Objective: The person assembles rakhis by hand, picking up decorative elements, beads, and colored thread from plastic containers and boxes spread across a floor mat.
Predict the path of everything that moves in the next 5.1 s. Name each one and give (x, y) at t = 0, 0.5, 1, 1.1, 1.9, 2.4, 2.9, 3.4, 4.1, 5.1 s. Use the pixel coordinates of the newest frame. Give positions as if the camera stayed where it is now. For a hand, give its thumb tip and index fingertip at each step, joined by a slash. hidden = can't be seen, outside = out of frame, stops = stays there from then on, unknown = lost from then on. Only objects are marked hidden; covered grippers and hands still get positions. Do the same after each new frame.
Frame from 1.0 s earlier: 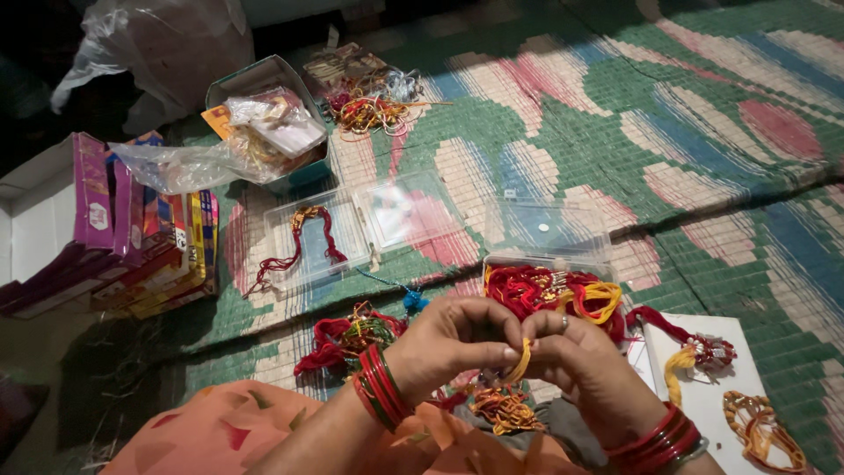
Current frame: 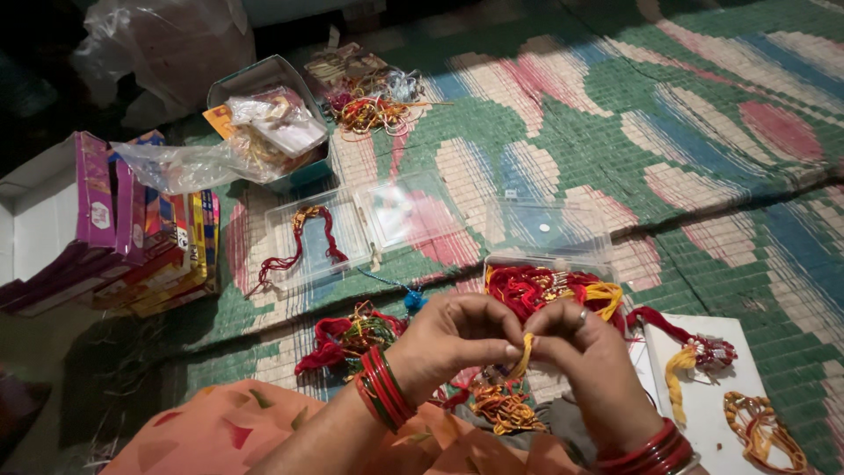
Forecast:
right hand: (528, 342)/(530, 335) (530, 343)/(536, 335) (540, 340)/(536, 332) (539, 337)/(535, 327) (535, 339)/(528, 329) (537, 345)/(526, 317) (551, 322)/(537, 316) (579, 327)/(561, 302) (614, 296)/(626, 257) (533, 343)/(528, 340)

